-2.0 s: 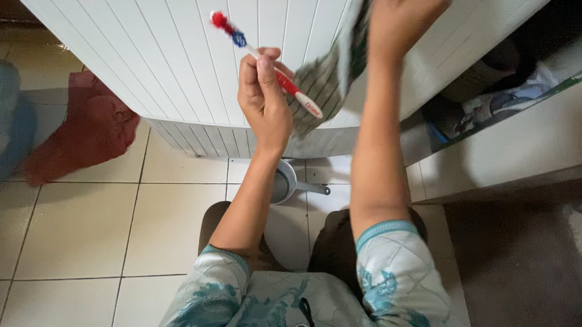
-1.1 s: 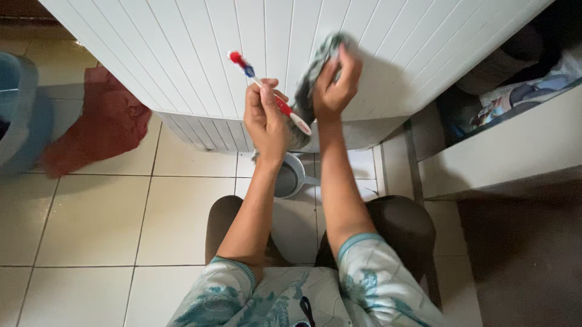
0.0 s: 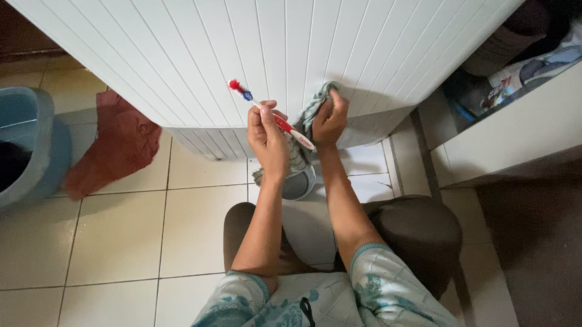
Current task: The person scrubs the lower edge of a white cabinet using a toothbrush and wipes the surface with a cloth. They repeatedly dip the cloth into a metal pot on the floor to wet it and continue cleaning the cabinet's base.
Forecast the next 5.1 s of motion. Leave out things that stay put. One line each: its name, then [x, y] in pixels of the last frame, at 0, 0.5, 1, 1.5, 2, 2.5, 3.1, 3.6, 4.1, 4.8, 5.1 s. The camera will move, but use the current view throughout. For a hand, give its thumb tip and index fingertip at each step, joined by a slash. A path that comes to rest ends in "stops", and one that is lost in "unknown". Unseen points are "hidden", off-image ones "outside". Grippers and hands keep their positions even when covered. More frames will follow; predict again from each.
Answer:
red and white toothbrush: [273, 116] [272, 117] [293, 117] [298, 113] [296, 114] [292, 114] [291, 112] [299, 105] [304, 103] [356, 131] [328, 109]
green striped cloth: [303, 127] [310, 123] [317, 126] [318, 129] [312, 142] [309, 130] [308, 137] [318, 132] [319, 129] [363, 92] [325, 115]
left hand: [264, 108]/[275, 107] [264, 111]/[275, 109] [288, 112]/[298, 110] [294, 108]/[303, 106] [291, 107]/[300, 105] [285, 108]/[295, 106] [286, 107]/[295, 105] [304, 106]/[302, 103] [311, 105]/[306, 96] [351, 131]/[358, 129] [326, 108]/[331, 103]
right hand: [327, 101]/[333, 92] [329, 91]/[332, 81] [333, 98]/[334, 88] [333, 99]/[337, 94] [325, 111]/[326, 110] [320, 100]/[320, 93] [315, 107]/[318, 103] [351, 113]/[355, 109] [355, 104]/[358, 99] [384, 84]/[390, 69] [345, 102]/[345, 90]

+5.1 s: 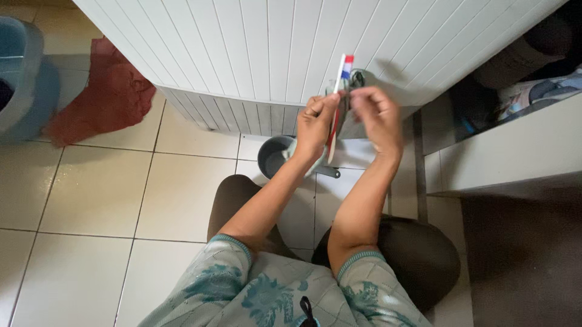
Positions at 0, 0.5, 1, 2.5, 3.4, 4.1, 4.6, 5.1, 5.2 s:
red and white toothbrush: [337, 102] [337, 84] [379, 51] [343, 86] [346, 87] [344, 89] [352, 82] [350, 78] [337, 87]
green striped cloth: [333, 107] [322, 123] [276, 122] [269, 119] [269, 120] [266, 117] [263, 116] [246, 116] [244, 116]
left hand: [336, 100]/[342, 96] [322, 100]/[322, 80] [268, 94]/[272, 80] [261, 93]/[263, 83] [259, 93]/[260, 83] [256, 91]/[258, 82] [251, 91]/[251, 82] [227, 91]/[227, 80] [227, 90]/[226, 79]
right hand: [356, 97]/[358, 85] [338, 90]/[334, 82] [370, 53]/[373, 63] [345, 84]/[341, 89] [343, 88]/[342, 91] [345, 87]/[341, 89] [345, 86]/[343, 87] [343, 81]/[343, 85] [336, 88]/[334, 90]

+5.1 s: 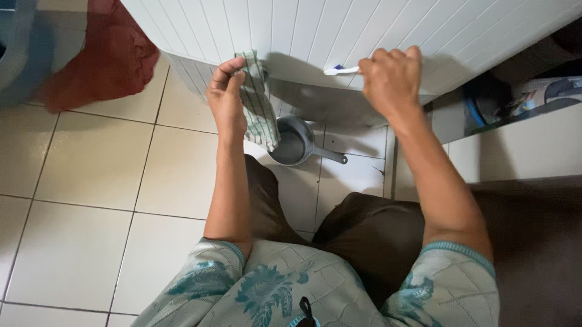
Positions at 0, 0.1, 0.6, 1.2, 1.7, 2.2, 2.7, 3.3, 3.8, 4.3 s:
red and white toothbrush: [369, 68] [354, 77] [356, 73] [412, 57] [414, 56] [414, 75] [442, 61] [455, 59] [471, 62] [342, 122]
green striped cloth: [258, 102] [256, 101] [266, 101] [288, 76] [285, 79] [288, 70] [313, 70] [318, 56] [285, 80] [259, 72]
left hand: [241, 73]/[241, 62] [241, 72]/[241, 61] [254, 74]/[255, 62] [318, 90]/[328, 67] [301, 83]/[325, 71] [313, 75]/[331, 61] [346, 81]/[354, 57] [348, 66]/[360, 41] [307, 83]/[333, 80] [267, 71]/[282, 55]
right hand: [362, 70]/[361, 75] [354, 78]/[351, 80] [351, 80]/[348, 78] [404, 58]/[407, 55] [405, 58]/[409, 55] [408, 79]/[410, 70] [435, 66]/[441, 55] [450, 64]/[456, 54] [467, 66]/[472, 60] [358, 124]/[345, 123]

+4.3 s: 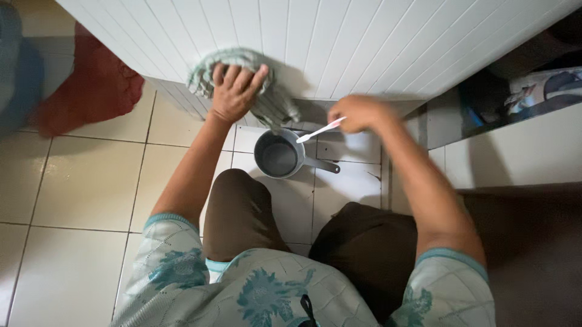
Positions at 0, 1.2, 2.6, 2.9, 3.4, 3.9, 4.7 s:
red and white toothbrush: [332, 125] [308, 142] [352, 106] [370, 84] [360, 87] [370, 79] [407, 35]
green striped cloth: [244, 82] [243, 88] [259, 89] [272, 97] [278, 94] [281, 97] [289, 92]
left hand: [253, 80]/[265, 65] [247, 99]/[254, 71] [267, 105]/[272, 80] [280, 110]/[282, 82] [282, 108]/[289, 77] [286, 109]/[292, 79] [289, 105]/[294, 72]
right hand: [348, 126]/[335, 126] [308, 146]/[306, 142] [352, 113]/[350, 110] [367, 84]/[367, 81] [359, 91]/[357, 90] [369, 82]/[366, 82] [414, 26]/[405, 37]

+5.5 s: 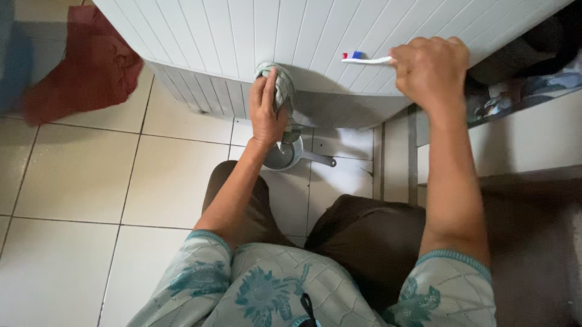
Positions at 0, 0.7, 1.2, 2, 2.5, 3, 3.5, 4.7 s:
red and white toothbrush: [398, 60] [364, 71] [352, 70] [317, 81] [351, 72] [441, 45] [453, 45] [526, 20]
green striped cloth: [279, 94] [274, 98] [255, 93] [237, 95] [247, 93] [331, 111] [294, 90] [320, 82]
left hand: [277, 105]/[273, 70] [272, 105]/[262, 70] [253, 99]/[237, 65] [240, 96]/[218, 68] [254, 94]/[230, 76] [342, 108]/[345, 89] [318, 93]/[330, 77] [351, 55]/[359, 25]
right hand: [394, 62]/[389, 69] [362, 75]/[360, 77] [350, 75]/[347, 77] [322, 87]/[316, 80] [347, 74]/[348, 70] [438, 49]/[443, 38] [451, 48]/[454, 38] [521, 24]/[523, 15]

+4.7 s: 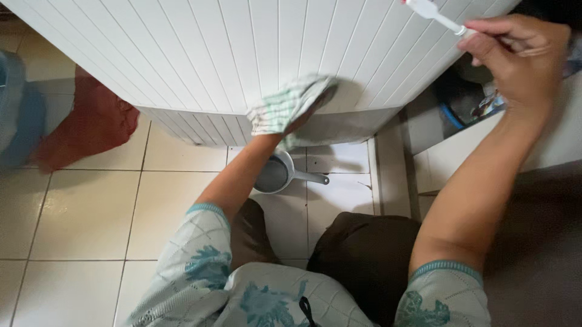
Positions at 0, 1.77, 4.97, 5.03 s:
red and white toothbrush: [473, 35] [483, 33] [506, 15] [504, 17]
green striped cloth: [289, 105] hidden [340, 58] [333, 62]
right hand: [468, 38]/[469, 30] [485, 31]/[485, 24] [509, 16]/[501, 17] [507, 16]/[499, 17]

